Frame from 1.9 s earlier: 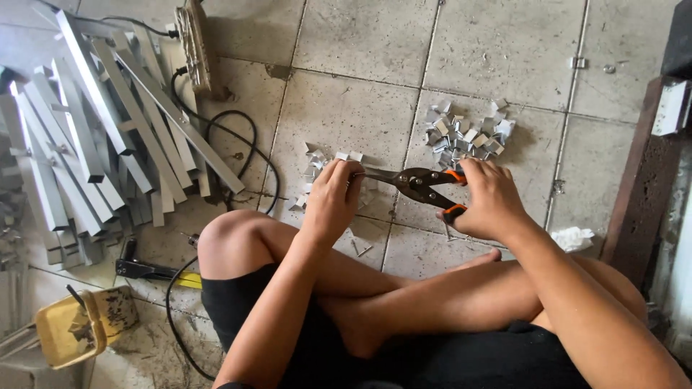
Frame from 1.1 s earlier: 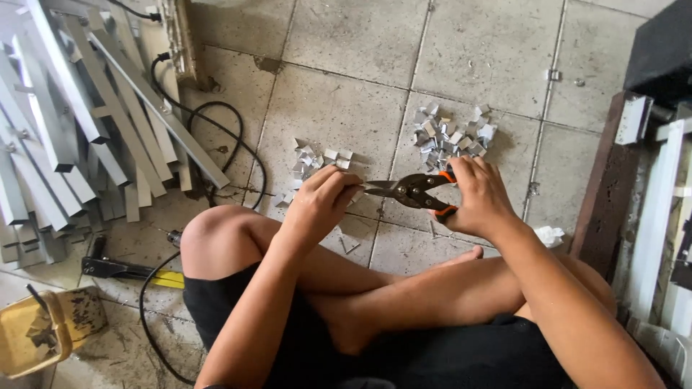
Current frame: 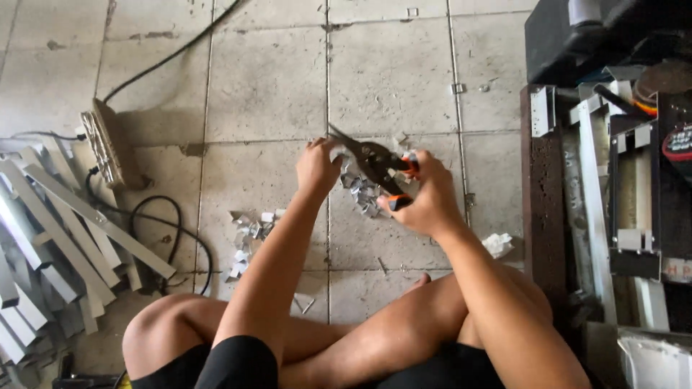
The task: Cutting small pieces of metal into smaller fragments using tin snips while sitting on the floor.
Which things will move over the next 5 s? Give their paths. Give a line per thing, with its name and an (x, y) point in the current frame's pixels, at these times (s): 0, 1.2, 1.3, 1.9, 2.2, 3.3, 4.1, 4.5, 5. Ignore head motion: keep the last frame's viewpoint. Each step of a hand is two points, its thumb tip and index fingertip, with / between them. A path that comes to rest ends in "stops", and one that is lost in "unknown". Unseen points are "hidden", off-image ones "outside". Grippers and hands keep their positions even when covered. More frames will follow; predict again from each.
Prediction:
tin snips with orange and black handles: (377, 165) (365, 176) (367, 179) (353, 222) (354, 222) (371, 174) (363, 177) (354, 194) (340, 221)
small aluminium angle piece: (337, 153) (329, 178) (325, 186) (273, 238) (269, 243) (253, 239) hidden hidden hidden
small aluminium angle piece: hidden hidden hidden hidden hidden hidden (331, 179) (291, 194) (262, 231)
left hand: (342, 158)/(340, 147) (330, 174)/(328, 172) (317, 186)/(318, 184) (267, 234)/(264, 236) (263, 237)/(259, 240) (262, 242)/(253, 236) (333, 182)/(330, 176) (295, 199)/(291, 195) (265, 234)/(253, 230)
right hand: (379, 197)/(403, 166) (382, 209)/(396, 172) (386, 207)/(397, 171) (381, 239)/(370, 202) (370, 222)/(367, 209) (386, 189)/(395, 145) (372, 197)/(391, 196) (374, 217)/(388, 203) (355, 228)/(354, 196)

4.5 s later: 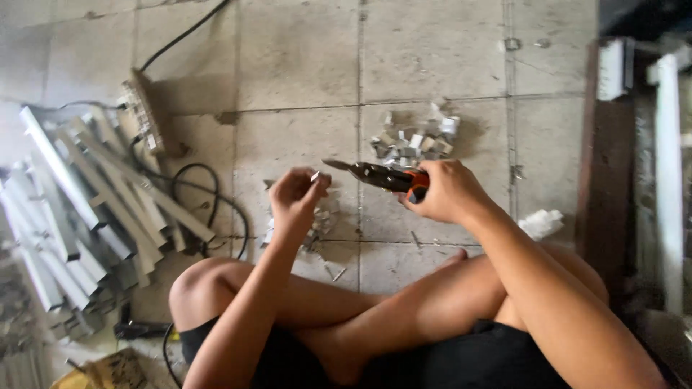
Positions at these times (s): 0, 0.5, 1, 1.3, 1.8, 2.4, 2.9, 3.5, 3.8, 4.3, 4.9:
tin snips with orange and black handles: (385, 177) (370, 206) (377, 212) (378, 212) (372, 215) (363, 218) (379, 183) (442, 112) (431, 106) (376, 180) (377, 199)
small aluminium angle piece: (319, 177) (288, 218) (290, 232) (293, 237) (289, 237) (290, 239) (297, 223) hidden hidden hidden hidden
small aluminium angle piece: hidden hidden hidden hidden hidden hidden hidden (364, 147) (374, 146) (306, 218) (294, 215)
left hand: (323, 182)/(319, 178) (291, 220)/(279, 216) (292, 229)/(282, 230) (294, 234)/(285, 234) (292, 232)/(283, 233) (291, 236)/(283, 236) (299, 226)/(301, 221) (368, 146)/(365, 142) (370, 147)/(371, 150) (297, 213)/(299, 211) (291, 213)/(288, 210)
right hand: (406, 202)/(422, 187) (385, 213)/(385, 180) (398, 207)/(392, 179) (396, 204)/(395, 186) (389, 210)/(386, 191) (379, 213)/(377, 183) (400, 191)/(405, 167) (425, 145)/(457, 125) (420, 142)/(455, 117) (400, 199)/(405, 161) (398, 212)/(393, 177)

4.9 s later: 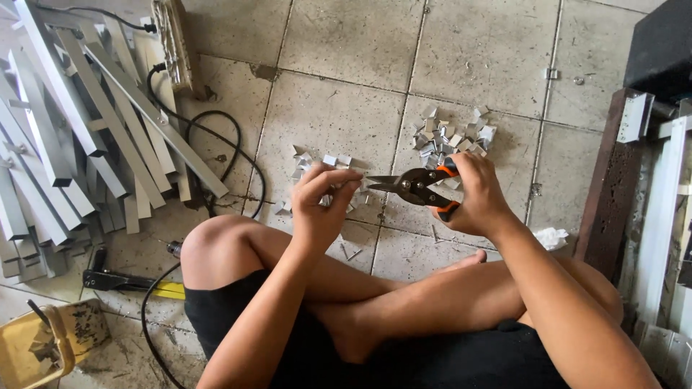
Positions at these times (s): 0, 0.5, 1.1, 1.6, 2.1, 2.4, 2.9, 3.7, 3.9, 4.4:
tin snips with orange and black handles: (418, 186) (416, 190) (409, 201) (408, 205) (416, 195) (450, 156) (466, 126) (462, 129) (452, 133) (434, 163)
small aluminium angle piece: (361, 179) (363, 184) (364, 198) (362, 201) (357, 200) (341, 187) hidden hidden hidden hidden
small aluminium angle piece: hidden hidden hidden hidden hidden hidden hidden (418, 146) (413, 164) (397, 195)
left hand: (357, 177)/(359, 173) (357, 181)/(356, 176) (360, 192)/(357, 193) (356, 196)/(353, 195) (354, 198)/(348, 199) (341, 194)/(340, 188) (378, 171)/(377, 161) (410, 155)/(410, 155) (408, 166)/(410, 168) (386, 195)/(388, 203)
right hand: (435, 202)/(442, 167) (434, 205)/(437, 171) (420, 223)/(431, 176) (422, 217)/(429, 186) (437, 196)/(441, 179) (468, 177)/(484, 146) (464, 155)/(487, 146) (473, 160)/(481, 150) (465, 164)/(477, 152) (453, 194)/(466, 159)

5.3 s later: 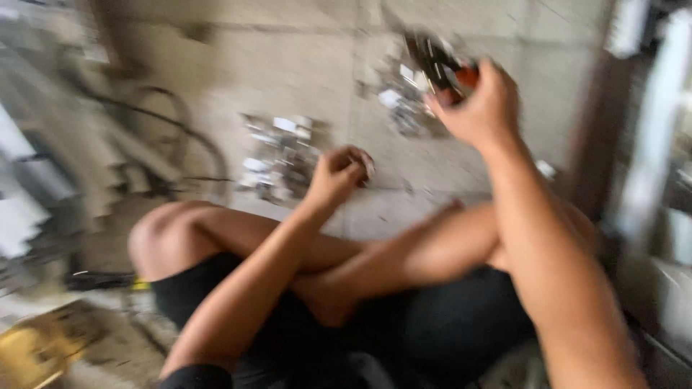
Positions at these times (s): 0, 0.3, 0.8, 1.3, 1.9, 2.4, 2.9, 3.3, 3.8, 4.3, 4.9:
tin snips with orange and black handles: (435, 63) (474, 37) (435, 46) (412, 53) (405, 64) (407, 67) (405, 71) (400, 73) (396, 75) (395, 75) (388, 82)
small aluminium angle piece: hidden hidden hidden hidden hidden hidden hidden hidden hidden (377, 175) (365, 184)
small aluminium angle piece: hidden hidden hidden (382, 153) (378, 151) (357, 155) stops
left hand: (360, 169)/(369, 166) (436, 138)/(443, 120) (376, 146)/(380, 129) (378, 155)/(380, 149) (383, 153)/(385, 150) (405, 182)/(409, 174) (395, 176)/(387, 149) (394, 177)/(397, 163) (364, 197)/(357, 176) (375, 186)/(378, 170) (361, 192)/(371, 177)
right hand: (429, 97)/(464, 78) (448, 68)/(480, 56) (421, 89)/(456, 67) (408, 101)/(442, 73) (405, 109)/(438, 82) (407, 110)/(436, 85) (407, 116)/(436, 86) (402, 118)/(434, 92) (402, 122)/(434, 85) (401, 122)/(434, 85) (398, 128)/(429, 88)

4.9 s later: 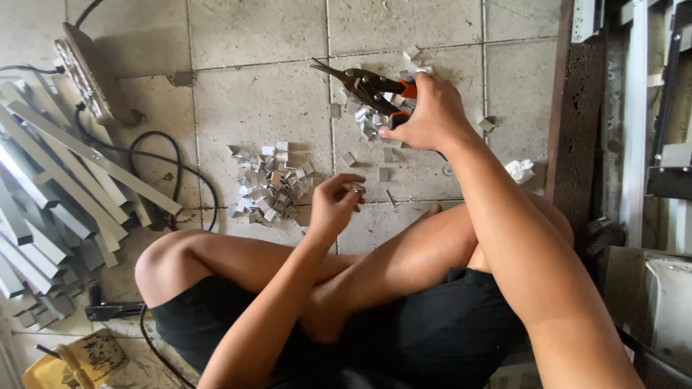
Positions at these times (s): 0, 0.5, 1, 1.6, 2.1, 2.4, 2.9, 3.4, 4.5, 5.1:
tin snips with orange and black handles: (369, 90) (359, 141) (345, 183) (349, 170) (377, 99) (371, 95) (362, 125) (348, 176) (349, 138) (359, 113)
small aluminium angle piece: (358, 189) (288, 188) (250, 213) (254, 209) hidden hidden hidden hidden hidden hidden
small aluminium angle piece: (348, 159) (348, 159) (348, 159) (348, 159) (348, 159) (340, 168) (323, 188) (266, 206) (238, 207) hidden
left hand: (354, 197)/(363, 182) (292, 190)/(288, 184) (254, 209)/(244, 208) (261, 208)/(252, 205) (288, 194)/(270, 172) (341, 174)/(354, 159) (324, 191)/(315, 170) (270, 206)/(242, 188) (256, 201)/(250, 197) (373, 189)/(368, 172)
right hand: (383, 132)/(410, 91) (371, 177)/(381, 114) (363, 193)/(356, 152) (372, 150)/(367, 140) (381, 125)/(404, 102) (388, 118)/(407, 93) (381, 158)/(393, 97) (367, 202)/(365, 135) (380, 152)/(376, 131) (373, 137)/(397, 99)

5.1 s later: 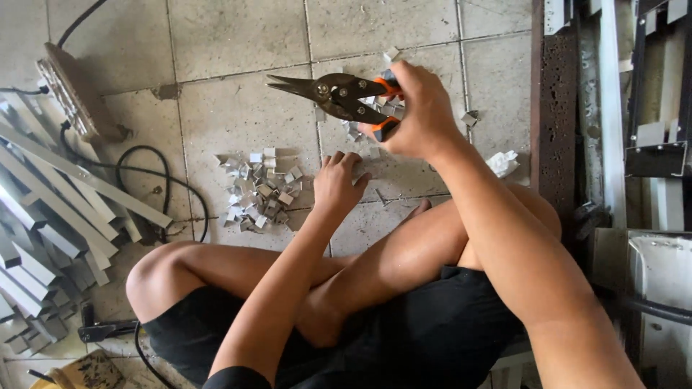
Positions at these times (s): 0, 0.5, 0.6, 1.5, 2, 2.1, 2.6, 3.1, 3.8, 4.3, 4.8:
tin snips with orange and black handles: (347, 97) (345, 92) (344, 94) (341, 177) (336, 184) (337, 175) (364, 87) (351, 100) (328, 170) (341, 175) (340, 182)
small aluminium angle piece: (375, 167) (376, 171) (376, 172) (244, 217) (233, 222) (236, 217) hidden hidden hidden hidden hidden
small aluminium angle piece: hidden hidden hidden hidden hidden hidden hidden (362, 151) (254, 189) (242, 214) (245, 217)
left hand: (364, 178)/(358, 162) (374, 184)/(382, 165) (373, 180)/(378, 171) (249, 214)/(237, 222) (238, 215)/(230, 226) (244, 212)/(233, 224) (271, 186)/(263, 174) (368, 163)/(363, 155) (261, 192)/(248, 189) (251, 212)/(239, 213) (248, 215)/(236, 217)
right hand: (363, 122)/(384, 81) (358, 123)/(385, 84) (356, 123)/(380, 79) (370, 171)/(362, 143) (356, 178)/(349, 152) (360, 170)/(354, 149) (378, 116)/(396, 84) (375, 127)/(393, 72) (352, 193)/(351, 134) (364, 162)/(355, 147) (369, 177)/(357, 152)

